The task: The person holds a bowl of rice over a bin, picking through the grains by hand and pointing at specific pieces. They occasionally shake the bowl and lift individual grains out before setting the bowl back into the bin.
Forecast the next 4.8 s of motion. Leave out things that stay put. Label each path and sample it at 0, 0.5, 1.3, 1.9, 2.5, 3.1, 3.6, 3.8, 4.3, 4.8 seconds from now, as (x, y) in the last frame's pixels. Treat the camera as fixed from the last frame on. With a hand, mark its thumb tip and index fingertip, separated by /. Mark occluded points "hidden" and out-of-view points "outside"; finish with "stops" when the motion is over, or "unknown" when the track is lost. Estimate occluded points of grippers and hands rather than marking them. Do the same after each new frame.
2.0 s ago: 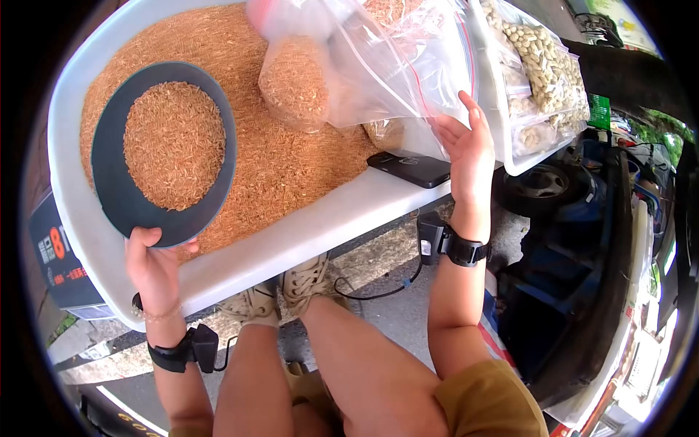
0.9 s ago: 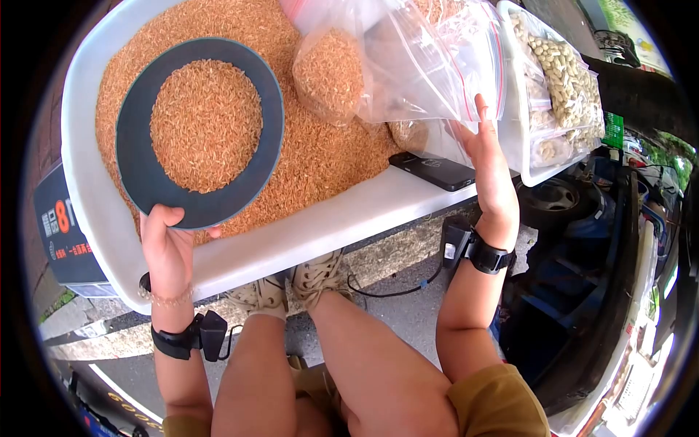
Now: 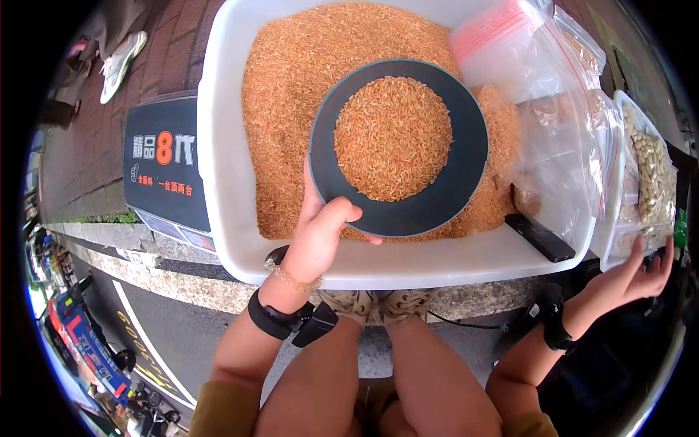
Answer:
dark teal bowl of rice: (399, 149) (400, 148) (403, 170) (399, 174) (407, 163) (410, 160) (412, 162) (413, 162) (420, 174) (421, 172)
left hand: (353, 205)/(333, 143) (354, 205)/(330, 141) (369, 213)/(353, 142) (367, 216)/(349, 140) (364, 213)/(351, 152) (357, 209)/(342, 148) (358, 212)/(342, 147) (360, 211)/(346, 148) (370, 219)/(360, 149) (370, 219)/(358, 148)
right hand: (649, 234)/(668, 237) (563, 213)/(584, 187) (405, 130)/(409, 113) (392, 123)/(397, 117) (421, 134)/(427, 137) (552, 177)/(537, 182) (546, 177)/(540, 192) (534, 177)/(515, 179) (432, 183)/(443, 122) (401, 211)/(381, 167)

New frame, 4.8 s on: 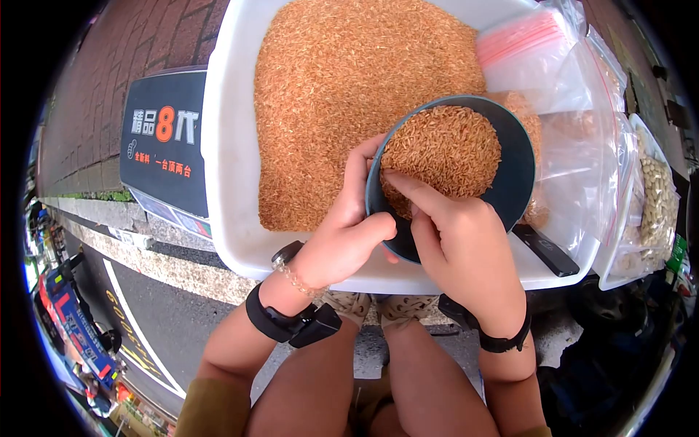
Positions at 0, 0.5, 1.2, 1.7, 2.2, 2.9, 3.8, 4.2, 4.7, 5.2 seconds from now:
dark teal bowl of rice: (450, 175) (453, 177) (453, 178) (451, 175) (450, 176) (450, 178) (442, 169) stops
left hand: (392, 220)/(382, 141) (393, 223)/(388, 143) (393, 224)/(388, 143) (391, 222)/(384, 139) (388, 219)/(383, 137) (388, 218)/(378, 139) (383, 217)/(369, 139) (379, 213)/(365, 136) stops
right hand: (425, 214)/(409, 165) (426, 207)/(416, 148) (430, 207)/(413, 160) (441, 208)/(426, 167) (445, 209)/(426, 170) (483, 211)/(485, 164) (484, 237)/(463, 202) (556, 195)/(554, 185) (555, 186)/(550, 179) (542, 182)/(532, 172)

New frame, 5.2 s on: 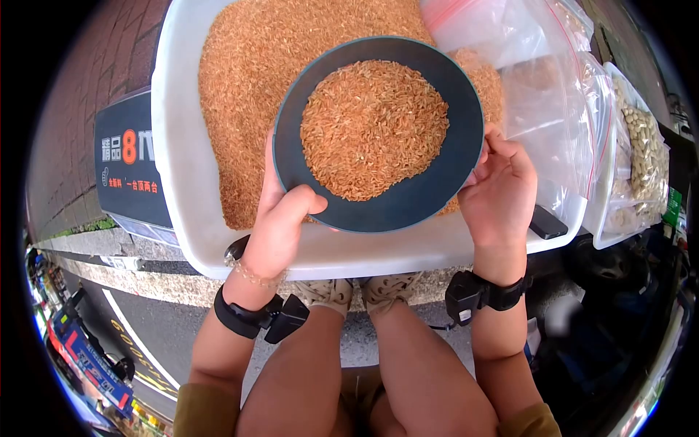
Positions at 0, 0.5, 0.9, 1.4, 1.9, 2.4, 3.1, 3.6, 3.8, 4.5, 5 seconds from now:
dark teal bowl of rice: (378, 134) (367, 125) (367, 115) (368, 118) (370, 122) stops
left hand: (313, 191)/(294, 117) (305, 191)/(295, 128) (318, 190)/(276, 116) (324, 184)/(284, 111) (328, 184)/(289, 112) (330, 184)/(295, 113) (331, 188)/(296, 115) (331, 187)/(293, 111) (320, 186)/(287, 112) (313, 193)/(282, 118) (314, 190)/(283, 111)
right hand: (501, 135)/(487, 126) (485, 121)/(448, 105) (463, 141)/(447, 105) (453, 155)/(465, 124) (432, 143)/(430, 127) (421, 142)/(426, 128) (417, 138)/(420, 139) (414, 137)/(417, 135) (425, 141)/(428, 133) (492, 138)/(469, 146) (440, 112)/(443, 166)

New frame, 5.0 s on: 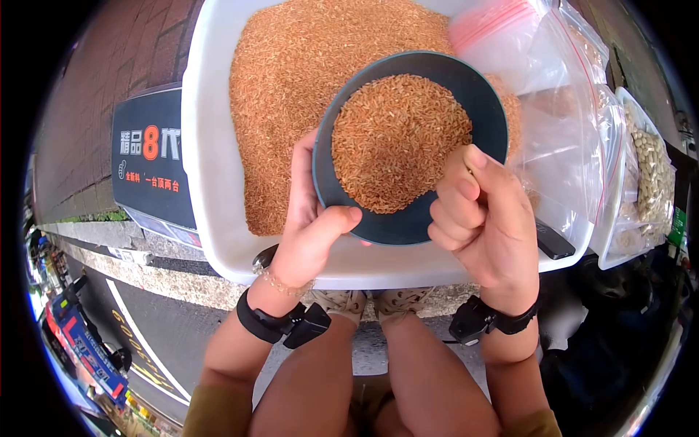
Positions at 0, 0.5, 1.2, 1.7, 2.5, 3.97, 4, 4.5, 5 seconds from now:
dark teal bowl of rice: (411, 147) (409, 148) (410, 150) (411, 151) (412, 153) (390, 129) (390, 128) (369, 116) (363, 115)
left hand: (354, 206)/(324, 126) (355, 206)/(330, 128) (353, 208)/(328, 126) (353, 207)/(330, 127) (355, 207)/(329, 126) (326, 215)/(313, 138) (327, 214)/(313, 137) (321, 185)/(342, 148) (312, 184)/(331, 153)
right hand: (479, 147)/(478, 195) (438, 173)/(451, 160) (440, 190)/(456, 177) (453, 165)/(452, 155) (467, 169)/(471, 156) (523, 168)/(496, 135) (522, 167)/(494, 137) (534, 157)/(497, 133) (630, 218)/(621, 245)

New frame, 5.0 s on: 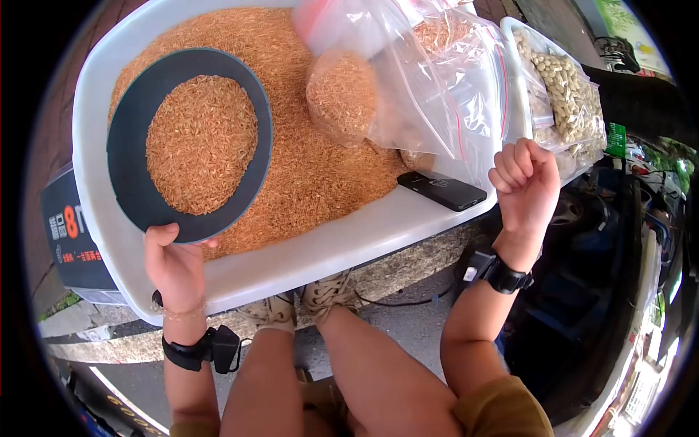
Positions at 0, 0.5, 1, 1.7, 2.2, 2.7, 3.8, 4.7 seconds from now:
dark teal bowl of rice: (190, 145) (193, 146) (200, 147) (204, 148) (204, 147) (204, 148) (216, 151) (230, 155)
clear plastic zip bag: (464, 126) (467, 124) (448, 137) (457, 128) (459, 128) (459, 127) (390, 109) (390, 109)
left hand: (165, 223)/(175, 189) (167, 220)/(176, 188) (172, 216)/(180, 188) (170, 215)/(184, 192) (174, 214)/(185, 195) (170, 216)/(183, 196) (200, 223)/(171, 165) (205, 228)/(182, 167)
right hand: (533, 140)/(531, 173) (455, 145)/(475, 162) (425, 171)/(445, 188) (447, 171)/(457, 152) (446, 149)/(445, 154) (453, 144)/(443, 131) (250, 181)/(303, 108) (277, 201)/(288, 124)

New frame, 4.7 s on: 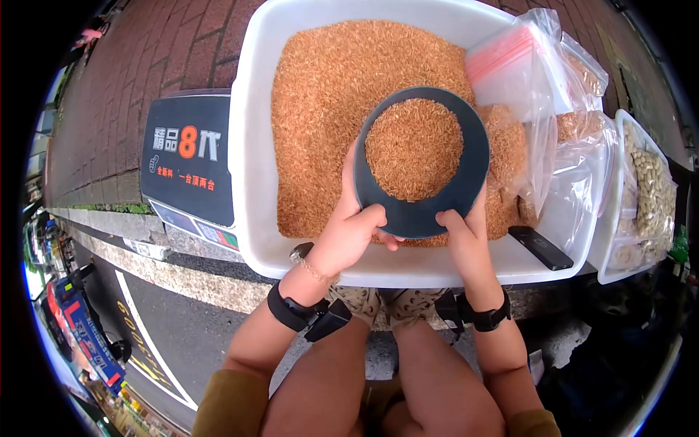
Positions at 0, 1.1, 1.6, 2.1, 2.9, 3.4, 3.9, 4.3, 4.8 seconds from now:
dark teal bowl of rice: (422, 162) (423, 158) (423, 159) (436, 180) (437, 182) (437, 184) (434, 181) (433, 181) (434, 186)
left hand: (382, 210)/(367, 150) (383, 214)/(354, 148) (382, 215)/(357, 151) (386, 217)/(372, 153) (388, 221)/(377, 157) (389, 222)/(378, 159) (385, 216)/(378, 157) (387, 218)/(376, 159) (388, 220)/(384, 161)
right hand: (446, 214)/(469, 157) (449, 214)/(467, 161) (450, 214)/(467, 161) (492, 193)/(512, 163) (477, 170)/(480, 161) (473, 170)/(474, 164) (538, 200)/(532, 201) (513, 186)/(505, 196) (458, 166)/(459, 154)

